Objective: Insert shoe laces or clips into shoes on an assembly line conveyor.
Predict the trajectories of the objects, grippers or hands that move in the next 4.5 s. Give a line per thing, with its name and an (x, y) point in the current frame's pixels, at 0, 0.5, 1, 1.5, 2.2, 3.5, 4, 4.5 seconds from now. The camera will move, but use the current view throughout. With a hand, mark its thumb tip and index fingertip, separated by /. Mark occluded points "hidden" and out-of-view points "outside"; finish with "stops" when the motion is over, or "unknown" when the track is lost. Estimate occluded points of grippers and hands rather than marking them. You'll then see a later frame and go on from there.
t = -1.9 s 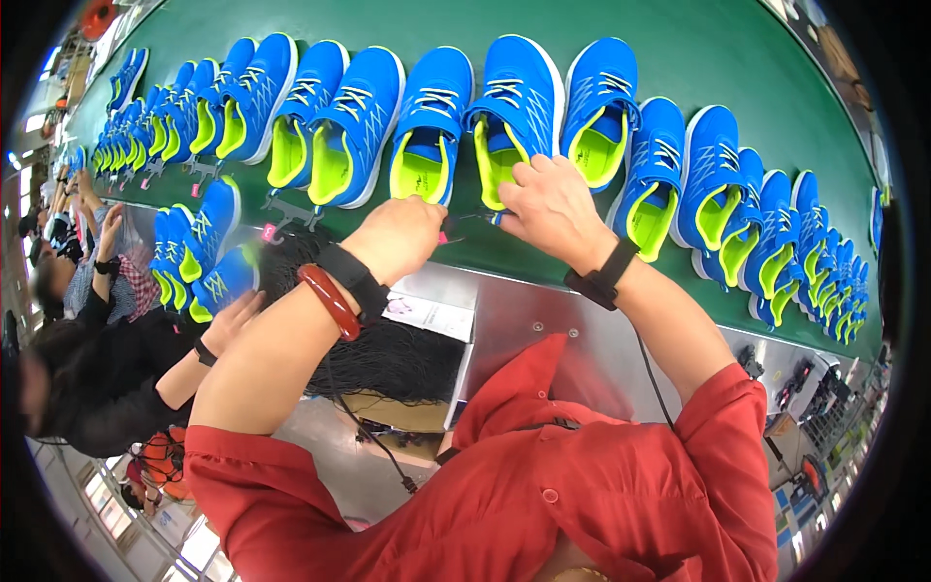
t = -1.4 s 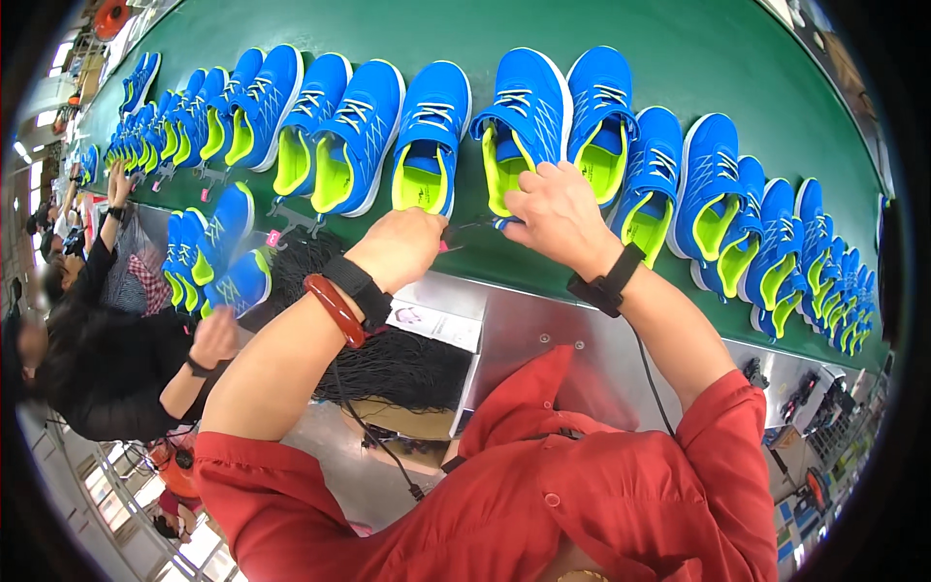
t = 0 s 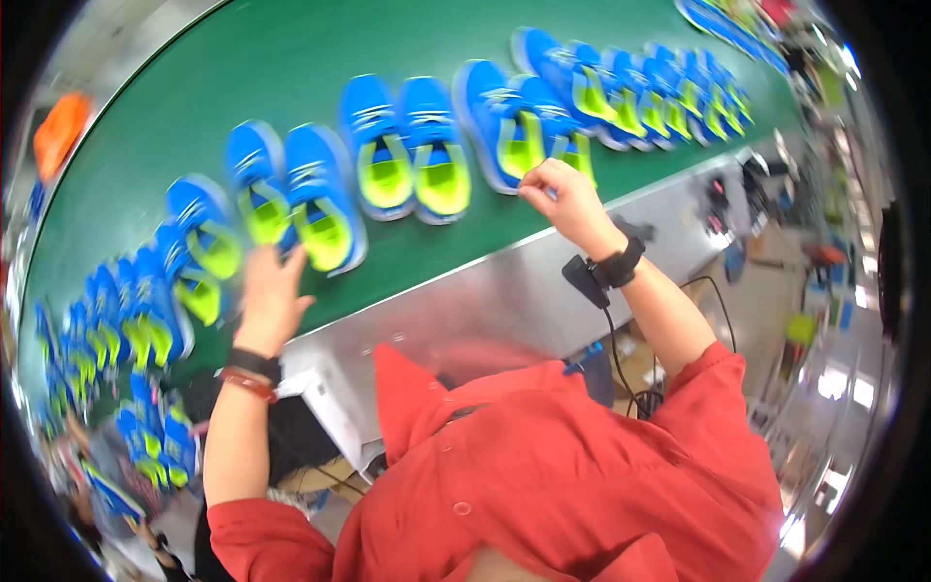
blue sneaker with lime lining: (262, 185) (262, 185) (269, 200) (263, 195) (259, 203) (258, 195) (245, 203) (245, 203)
blue sneaker with lime lining: (323, 196) (323, 196) (323, 196) (323, 196) (324, 193) (307, 167) (288, 175) (288, 175)
black shoe hanger with pink tag: (634, 233) (630, 245) (509, 268) (309, 283) (298, 273) (315, 260) hidden hidden
black shoe hanger with pink tag: hidden hidden hidden hidden hidden hidden (681, 226) (659, 235)
left hand: (305, 298)/(302, 243) (304, 274)/(296, 247) (283, 266)/(287, 253) (293, 263)/(293, 255) (281, 293)/(291, 274) (282, 292)/(299, 253) (345, 252)/(356, 220) (343, 222)/(350, 211)
right hand: (527, 199)/(532, 192) (645, 252)/(637, 238) (528, 279)/(520, 267) (337, 301)/(327, 277) (379, 252)/(358, 232) (350, 220)/(326, 207) (622, 200)/(624, 193) (673, 245)/(672, 229)

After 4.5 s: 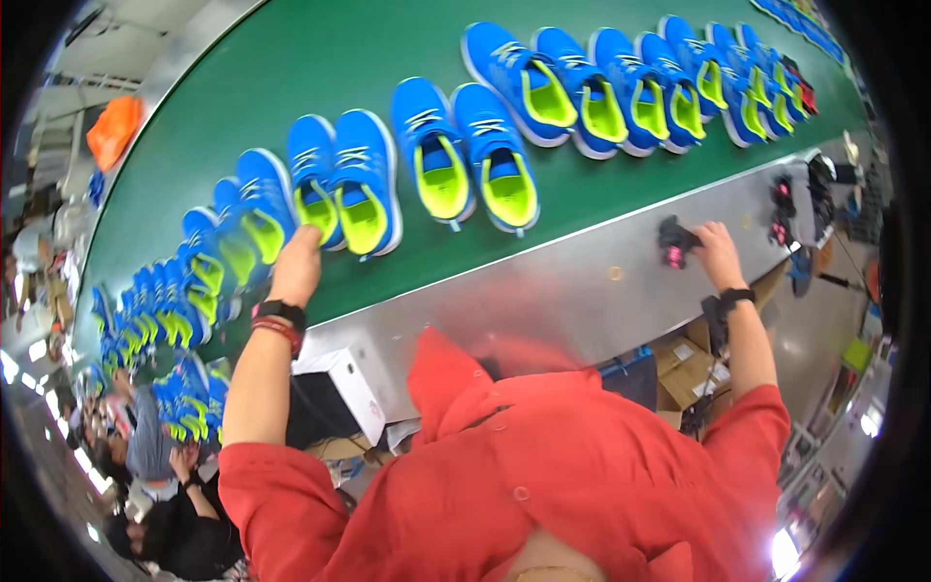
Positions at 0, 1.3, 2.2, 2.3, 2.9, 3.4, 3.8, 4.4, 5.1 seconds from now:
blue sneaker with lime lining: (316, 182) (310, 196) (307, 202) (310, 200) (305, 190) (287, 203) stops
blue sneaker with lime lining: (367, 182) (367, 182) (354, 172) (359, 168) (355, 156) (331, 173) stops
black shoe hanger with pink tag: (676, 240) (338, 269) (346, 258) (348, 257) (347, 254) (322, 269) stops
left hand: (311, 247)/(318, 236) (336, 268)/(353, 233) (319, 272)/(337, 260) (320, 272)/(338, 261) (317, 276)/(340, 242) (481, 370)/(494, 342) (539, 439)/(528, 428) (538, 406)/(521, 399) (396, 253)/(402, 224)
right hand: (697, 252)/(695, 232) (356, 260)/(349, 258) (378, 253)/(382, 229) (379, 249)/(382, 230) (380, 229)/(368, 208) (558, 418)/(543, 402) (642, 380)/(646, 376) (719, 246)/(723, 230) (727, 235)/(730, 223)

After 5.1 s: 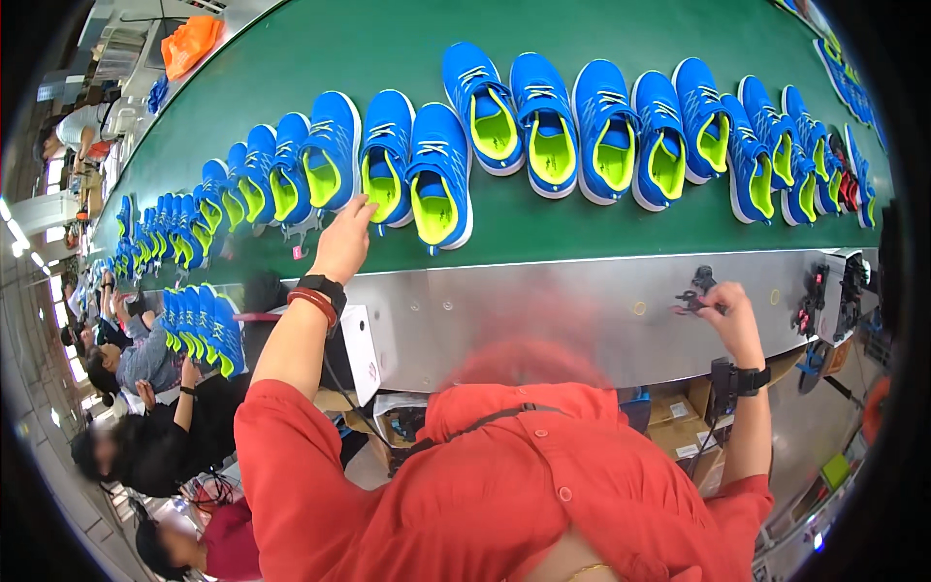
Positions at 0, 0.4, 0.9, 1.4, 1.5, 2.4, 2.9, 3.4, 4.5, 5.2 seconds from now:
blue sneaker with lime lining: (387, 157) (395, 156) (394, 157) (393, 157) (397, 155) (372, 158) (370, 163) (364, 172) hidden (322, 166)
blue sneaker with lime lining: (439, 175) (439, 175) (439, 175) (439, 175) (439, 175) (439, 175) (429, 174) (423, 163) (370, 144) (370, 144)
blue sneaker with lime lining: (483, 109) (483, 109) (483, 109) (483, 109) (483, 109) (483, 109) (483, 109) (483, 109) (454, 98) (445, 130)
black shoe hanger with pink tag: (698, 301) (406, 254) (408, 251) (402, 254) (392, 251) (367, 258) (383, 249) (375, 242) hidden hidden
left hand: (363, 234)/(373, 210) (382, 224)/(386, 211) (386, 225)/(387, 213) (384, 225)/(385, 214) (381, 222)/(385, 212) (356, 241)/(379, 224) (342, 248)/(365, 235) (335, 251)/(356, 239) (440, 172)/(448, 141) (420, 190)/(435, 171)
right hand: (702, 314)/(708, 303) (414, 268)/(416, 245) (414, 266)/(420, 245) (407, 269)/(412, 247) (397, 271)/(403, 249) (380, 253)/(374, 244) (419, 253)/(425, 228) (404, 243)/(409, 222) (746, 274)/(751, 265) (745, 303)/(753, 296)

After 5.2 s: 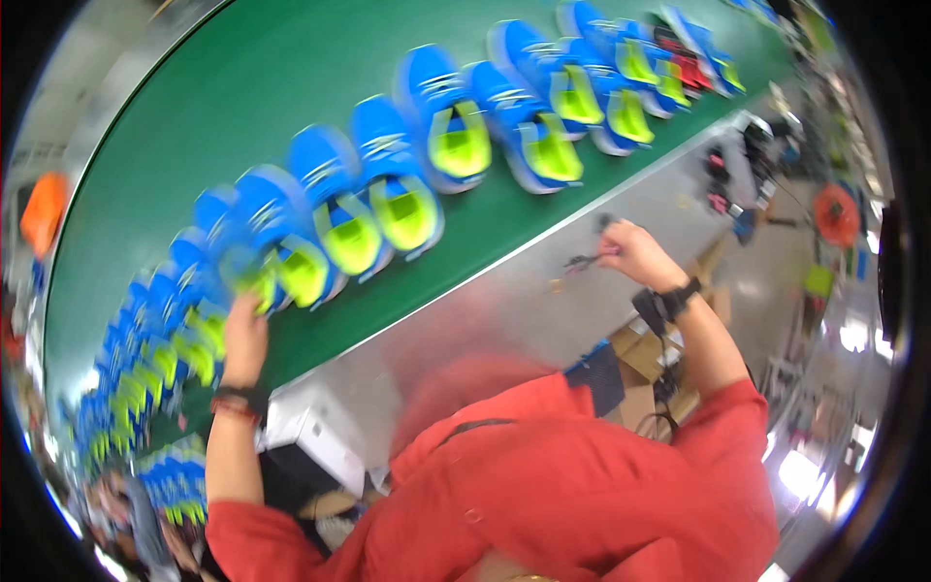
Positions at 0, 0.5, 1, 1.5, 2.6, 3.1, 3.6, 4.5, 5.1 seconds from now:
blue sneaker with lime lining: (244, 262) (221, 254) (225, 252) (204, 267) (209, 274) (196, 280) stops
blue sneaker with lime lining: (288, 237) (288, 237) (288, 237) (288, 237) (254, 222) (224, 244) stops
blue sneaker with lime lining: (337, 201) (337, 201) (337, 201) (337, 201) (337, 201) (337, 201) (289, 221) stops
black shoe hanger with pink tag: (594, 255) (259, 340) (259, 344) (242, 343) (236, 353) hidden hidden (219, 365) (219, 365)
black shoe hanger with pink tag: hidden hidden hidden hidden hidden (645, 223) (636, 228) (330, 335) (343, 333)
left hand: (255, 318)/(257, 297) (257, 317)/(257, 301) (257, 314)/(259, 302) (258, 341)/(267, 306) (244, 356)/(253, 331) (280, 322)/(286, 297) (299, 305)/(306, 283) (311, 299)/(309, 285) (316, 311)/(329, 276)
right hand: (598, 266)/(604, 256) (298, 344)/(290, 312) (293, 353)/(288, 322) (287, 292)/(278, 282) (287, 302)/(282, 299) (569, 212)/(573, 200) (650, 237)/(649, 222) (355, 346)/(349, 320) (360, 328)/(345, 316)

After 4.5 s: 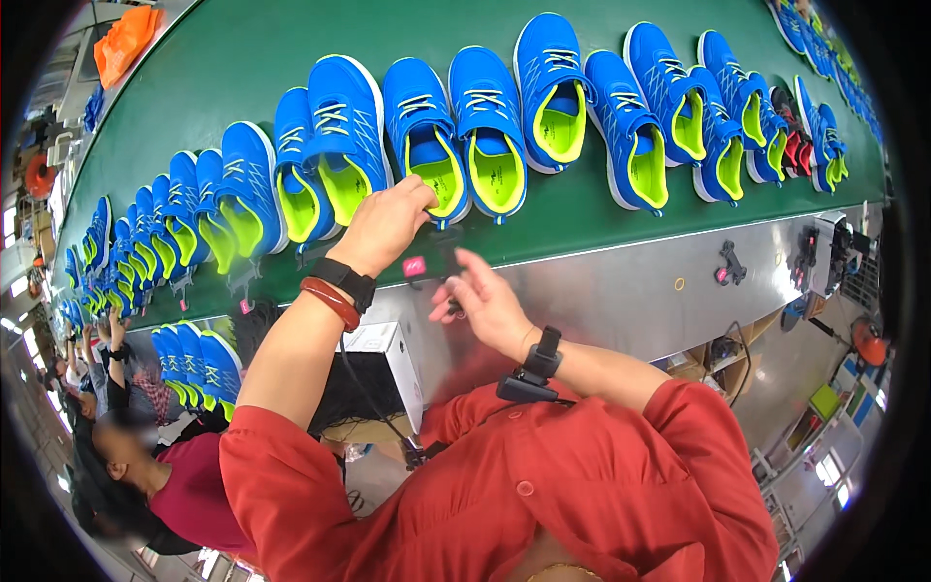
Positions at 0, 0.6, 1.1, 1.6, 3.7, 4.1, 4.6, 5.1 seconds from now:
blue sneaker with lime lining: (551, 92) (551, 92) (551, 92) (551, 92) (575, 110) (573, 119) (561, 127) (541, 124)
black shoe hanger with pink tag: (439, 259) (456, 261) (460, 238) (458, 230) hidden (435, 250) (435, 250) hidden
black shoe hanger with pink tag: hidden hidden hidden hidden (577, 236) (597, 220) (578, 226) (534, 233)
left hand: (424, 218)/(429, 204) (426, 231)/(454, 202) (414, 247)/(437, 224) (420, 249)/(440, 231) (557, 203)/(579, 178) (573, 220)/(587, 201) (546, 232)/(553, 220) (501, 248)/(541, 215)
right hand: (455, 278)/(453, 250) (470, 262)/(452, 245) (510, 224)/(509, 208) (493, 214)/(493, 208) (590, 244)/(582, 243) (654, 226)/(646, 197) (613, 226)/(619, 212) (602, 191)/(600, 178)

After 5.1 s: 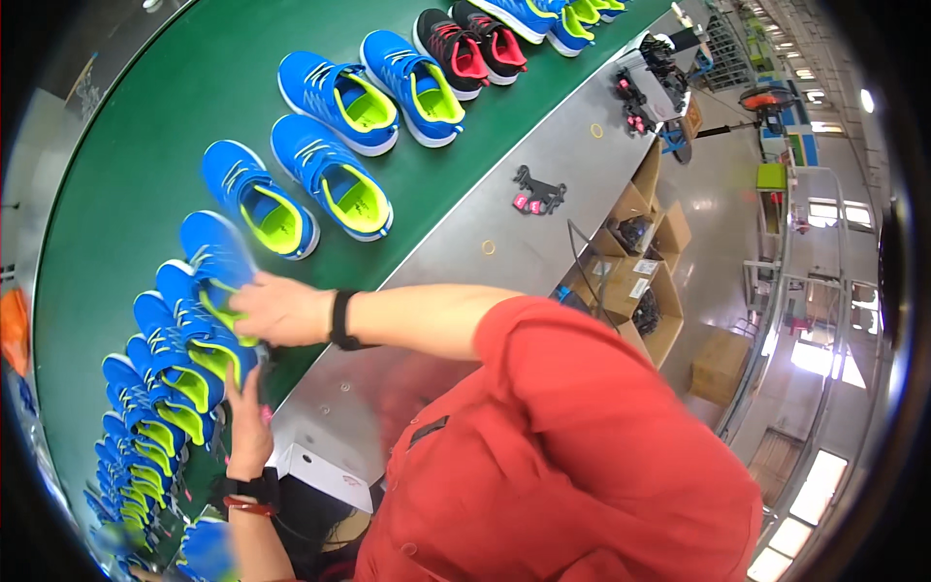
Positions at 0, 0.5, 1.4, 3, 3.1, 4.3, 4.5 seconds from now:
blue sneaker with lime lining: (262, 199) (262, 199) (275, 210) (273, 220) (272, 219) hidden hidden
black shoe hanger with pink tag: (537, 191) (534, 186) (357, 263) (350, 279) (349, 278) hidden hidden
black shoe hanger with pink tag: hidden hidden (560, 122) (560, 122) (560, 122) (610, 121) (606, 123)
left hand: (253, 412)/(256, 372) (292, 300)/(282, 256) (318, 277)/(315, 261) (326, 311)/(330, 279) (327, 309)/(331, 277) (358, 188)/(353, 145) (352, 177)/(345, 148)
right hand: (260, 337)/(250, 331) (545, 185)/(543, 168) (380, 278)/(368, 264) (381, 247)/(374, 227) (379, 249)/(373, 227) (570, 142)/(572, 133) (580, 164)/(579, 147)

